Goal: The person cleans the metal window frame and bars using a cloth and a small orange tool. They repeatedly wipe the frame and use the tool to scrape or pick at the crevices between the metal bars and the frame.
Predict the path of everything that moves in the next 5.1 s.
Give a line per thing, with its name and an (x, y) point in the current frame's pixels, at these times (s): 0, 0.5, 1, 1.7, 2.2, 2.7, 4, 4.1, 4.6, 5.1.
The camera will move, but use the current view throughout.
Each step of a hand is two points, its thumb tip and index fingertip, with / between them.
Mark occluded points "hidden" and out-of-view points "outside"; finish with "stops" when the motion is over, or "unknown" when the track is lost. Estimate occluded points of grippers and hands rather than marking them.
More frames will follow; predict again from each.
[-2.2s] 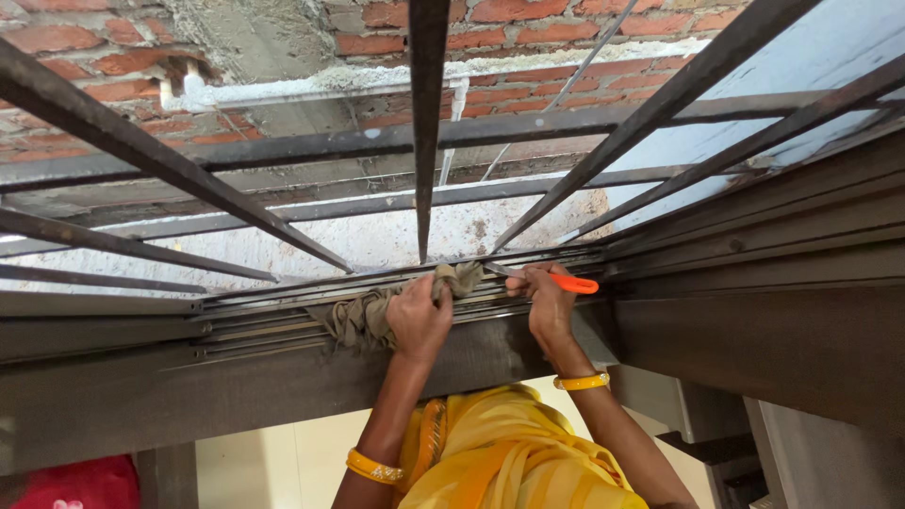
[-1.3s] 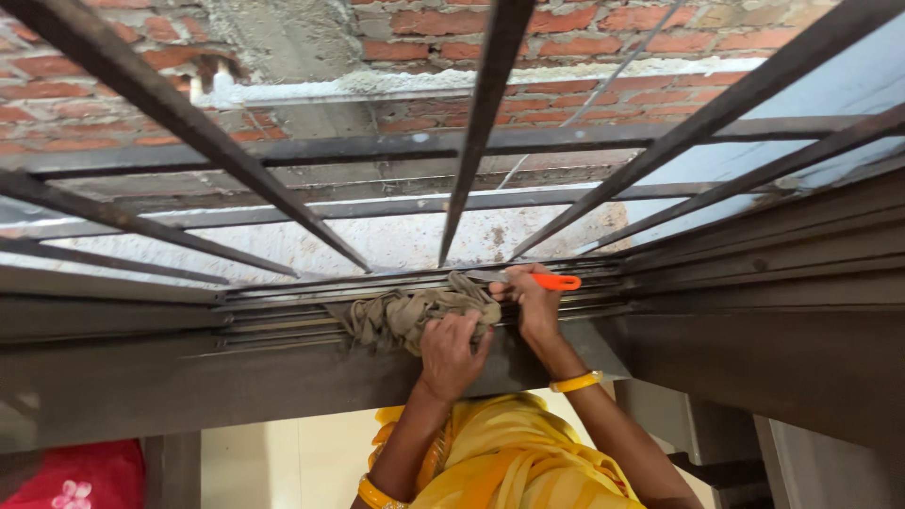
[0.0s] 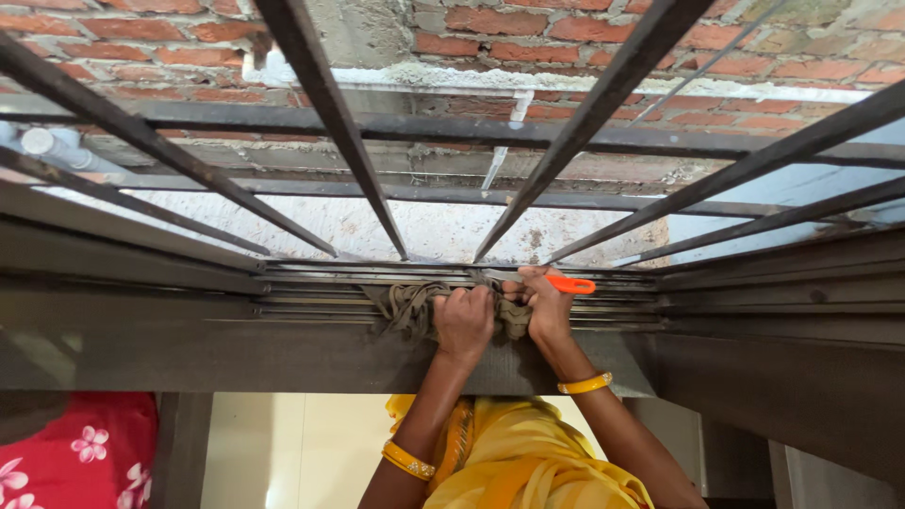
olive-brown cloth: (445, 307) (453, 311) (436, 312) (374, 334) (375, 330) stops
orange-handled knife: (543, 281) (541, 283) (542, 285) (539, 286) (537, 280) (539, 282) (528, 279) stops
left hand: (490, 294)/(485, 297) (416, 304)/(400, 296) (366, 310)/(357, 308) (468, 283)/(448, 281) (481, 282)/(476, 288) (476, 287)/(475, 287) (470, 287)/(469, 291) (469, 286)/(466, 292) (463, 291)/(461, 298) (448, 281)/(444, 288)
right hand: (528, 271)/(525, 270) (526, 274)/(525, 275) (526, 274)/(529, 274) (525, 277)/(525, 278) (525, 272)/(523, 272) (528, 275)/(526, 274) (519, 272)/(516, 269) (519, 271)/(514, 268) (510, 280)/(504, 273) (518, 281)/(515, 277)

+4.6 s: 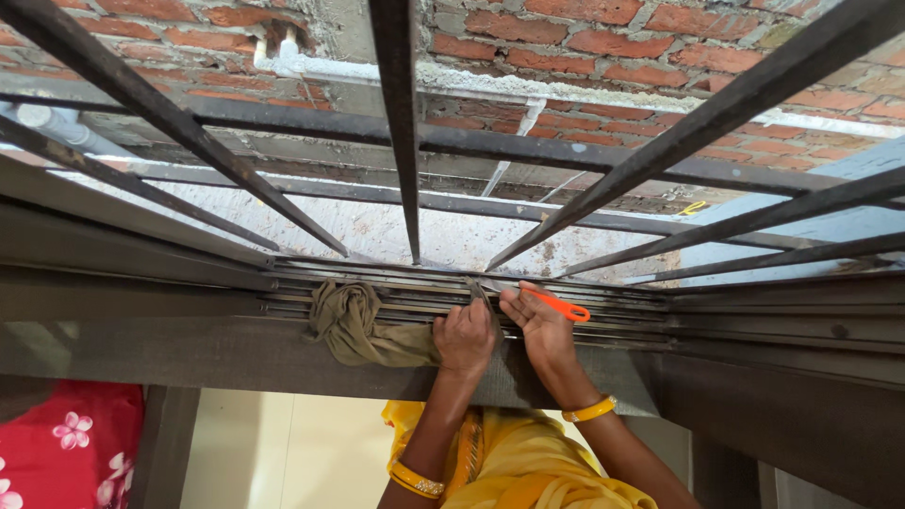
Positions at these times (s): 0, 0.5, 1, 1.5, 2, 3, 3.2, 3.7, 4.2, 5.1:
olive-brown cloth: (386, 334) (386, 334) (384, 338) (383, 338) (382, 338) (380, 336) (386, 332) (361, 324) (356, 322) (379, 328)
orange-handled knife: (537, 297) (543, 299) (531, 302) (509, 300) (503, 304) (525, 296) (532, 295) (624, 383) (566, 366) (578, 377)
left hand: (483, 303)/(480, 310) (467, 292)/(462, 298) (468, 300)/(463, 311) (447, 297)/(448, 315) (437, 306)/(439, 324) (468, 298)/(447, 280) (466, 284)/(450, 284) (461, 224)/(462, 225) (477, 227)/(466, 219) (452, 290)/(436, 292)
right hand: (531, 295)/(524, 286) (538, 295)/(535, 291) (526, 296)/(523, 293) (501, 293)/(499, 291) (495, 298)/(491, 293) (535, 295)/(529, 288) (530, 283)/(524, 281) (598, 365)/(609, 352) (575, 381)/(564, 350) (533, 307)/(532, 299)

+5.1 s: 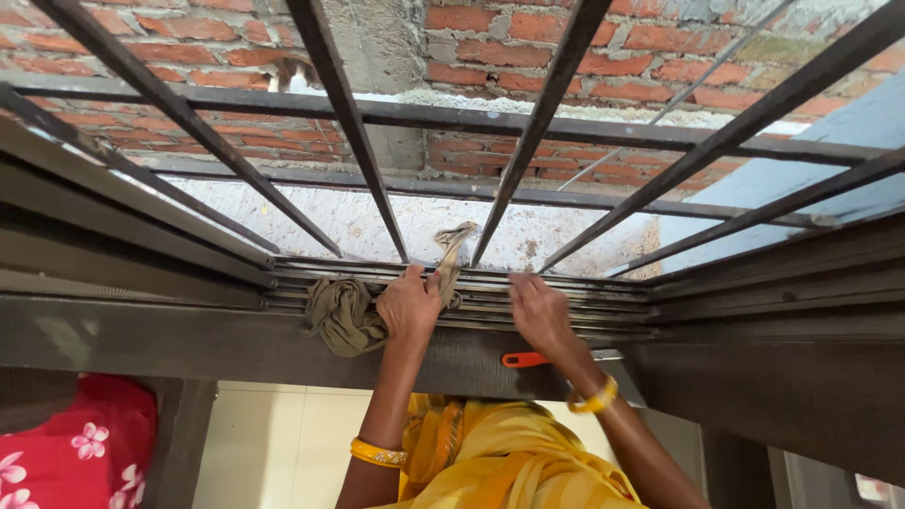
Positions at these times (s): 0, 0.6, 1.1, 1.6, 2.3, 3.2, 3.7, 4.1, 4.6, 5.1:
olive-brown cloth: (365, 311) (370, 301) (389, 268) (412, 256) (417, 260) (412, 265) (413, 274) (414, 265) (404, 263) (407, 269)
left hand: (434, 274)/(420, 277) (442, 261)/(433, 257) (393, 236)/(392, 225) (432, 156)/(431, 164) (410, 140)/(426, 137) (418, 136)/(430, 127) (430, 153)/(427, 156) (418, 145)/(423, 144) (395, 147)/(409, 146) (387, 154)/(396, 158)
right hand: (512, 289)/(511, 281) (448, 194)/(450, 197) (465, 134)/(462, 138) (457, 123)/(454, 126) (438, 104)/(428, 98) (427, 123)/(423, 121) (453, 131)/(449, 135) (455, 126)/(460, 122) (475, 135)/(484, 129) (475, 259)/(477, 254)

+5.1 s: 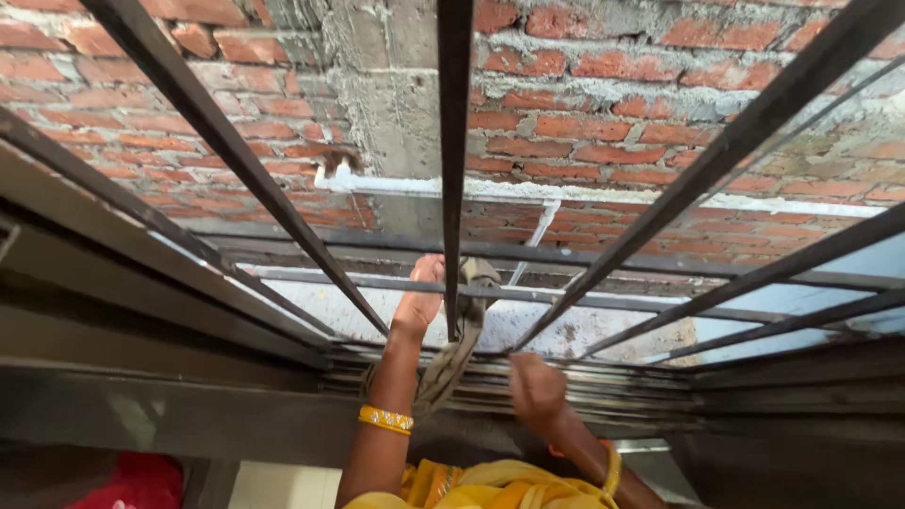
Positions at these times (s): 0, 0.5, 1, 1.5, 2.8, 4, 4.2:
olive-brown cloth: (445, 361) (430, 372) (450, 385) (442, 389) (416, 426) (415, 445) (427, 423)
left hand: (430, 249)/(438, 254) (433, 275)/(449, 300) (418, 372)/(419, 347) (392, 411)/(396, 386) (370, 392)/(359, 382) (391, 393)/(387, 394) (400, 364)/(402, 359)
right hand: (518, 361)/(519, 355) (473, 330)/(487, 304) (512, 341)/(513, 340) (536, 346)/(540, 352) (466, 375)/(476, 374) (516, 415)/(519, 416) (518, 383)/(521, 381)

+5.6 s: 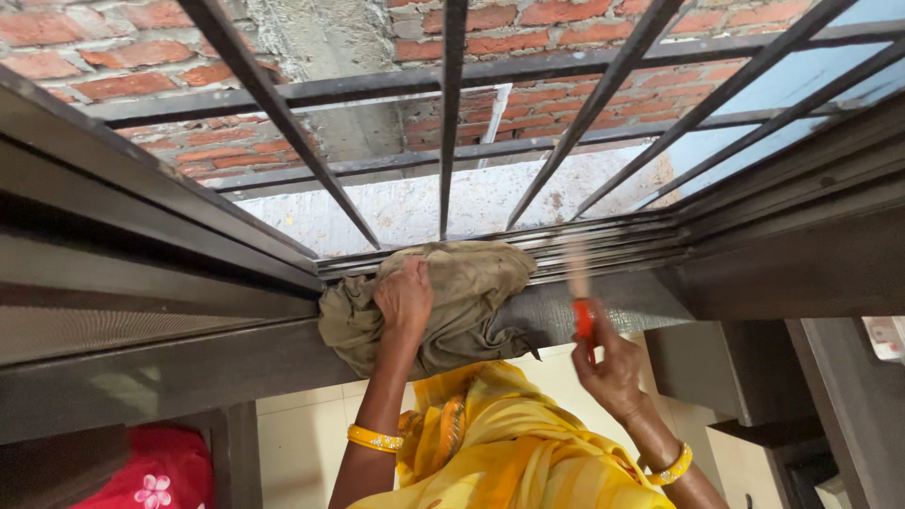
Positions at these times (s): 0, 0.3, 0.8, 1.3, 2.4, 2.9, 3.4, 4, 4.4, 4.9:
olive-brown cloth: (431, 308) (430, 308) (422, 316) (422, 311) (408, 313) (406, 309) (405, 315) (405, 308) stops
orange-handled knife: (581, 300) (482, 280) (456, 268) (463, 260) (511, 267) (527, 280) (527, 288) (518, 251) (545, 267) (531, 242)
left hand: (424, 265)/(420, 264) (422, 273)/(418, 258) (421, 265)/(420, 265) (429, 258)/(426, 257) (451, 264)/(444, 265) (451, 261)/(443, 262) (474, 258)/(466, 260) (469, 255)/(467, 250) (471, 258)/(470, 254) (450, 259)/(450, 253)
right hand: (582, 339)/(595, 299) (511, 315)/(499, 287) (488, 285)/(479, 274) (491, 283)/(488, 274) (545, 290)/(529, 273) (556, 307)/(549, 278) (534, 289)/(533, 273) (530, 248)/(535, 241) (557, 278)/(554, 270) (543, 264)/(542, 258)

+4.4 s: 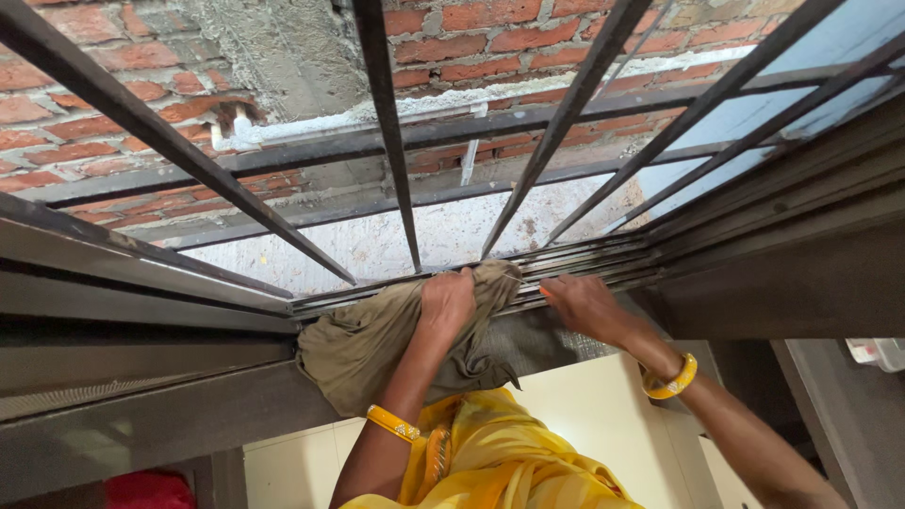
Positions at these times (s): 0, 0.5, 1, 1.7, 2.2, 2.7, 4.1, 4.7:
orange-handled knife: (537, 288) (522, 266) (509, 269) (488, 277) (489, 275) (495, 260) (515, 259) (521, 265)
left hand: (464, 282)/(463, 278) (443, 285)/(443, 279) (437, 286)/(432, 288) (446, 281)/(434, 288) (435, 277)/(433, 283) (444, 272)/(444, 284) (457, 280)/(457, 286) (466, 276)/(462, 283)
right hand: (550, 298)/(546, 290) (535, 287)/(534, 281) (533, 281)/(535, 281) (510, 287)/(505, 281) (512, 281)/(506, 281) (514, 263)/(511, 263) (541, 261)/(538, 259) (549, 272)/(546, 266)

